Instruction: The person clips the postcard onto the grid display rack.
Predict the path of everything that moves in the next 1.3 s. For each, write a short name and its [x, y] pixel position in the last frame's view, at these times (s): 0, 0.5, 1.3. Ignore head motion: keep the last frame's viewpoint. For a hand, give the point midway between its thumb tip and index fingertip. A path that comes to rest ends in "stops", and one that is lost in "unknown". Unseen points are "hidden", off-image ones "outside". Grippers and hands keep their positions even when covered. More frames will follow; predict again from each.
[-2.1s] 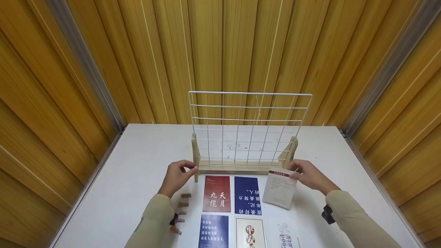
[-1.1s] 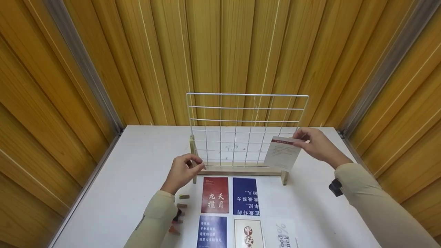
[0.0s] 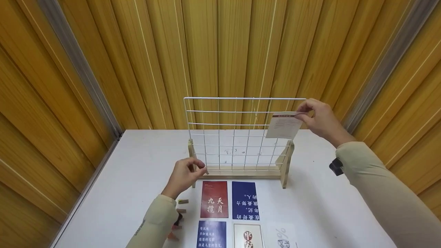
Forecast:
right hand: [301, 118] [299, 112] [297, 105]

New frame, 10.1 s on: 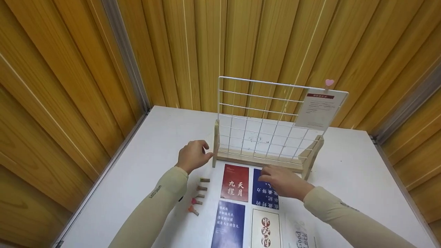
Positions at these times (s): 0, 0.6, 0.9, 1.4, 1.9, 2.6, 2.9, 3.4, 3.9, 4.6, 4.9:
navy postcard with large white characters: [265, 190] [265, 190] [265, 190] [265, 190] [264, 190] [265, 190] [268, 186] [274, 182] [275, 181] [278, 181] [279, 181]
left hand: [214, 154] [207, 173] [205, 177] [205, 180] [204, 183] [206, 183] [206, 181] [205, 181] [205, 180] [207, 178] [208, 177]
right hand: [267, 184] [265, 193] [263, 194] [261, 193] [263, 191] [267, 193] [267, 190] [270, 182] [272, 176] [277, 177] [280, 177]

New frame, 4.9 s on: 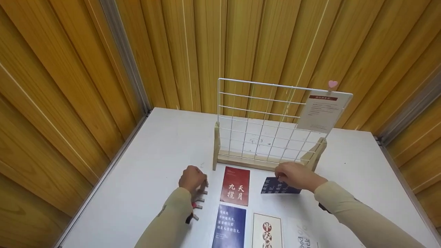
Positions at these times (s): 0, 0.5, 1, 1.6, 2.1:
navy postcard with large white characters: [281, 185] [279, 175] [275, 162] [278, 145] [279, 128]
right hand: [282, 180] [284, 171] [287, 155] [291, 135] [296, 121]

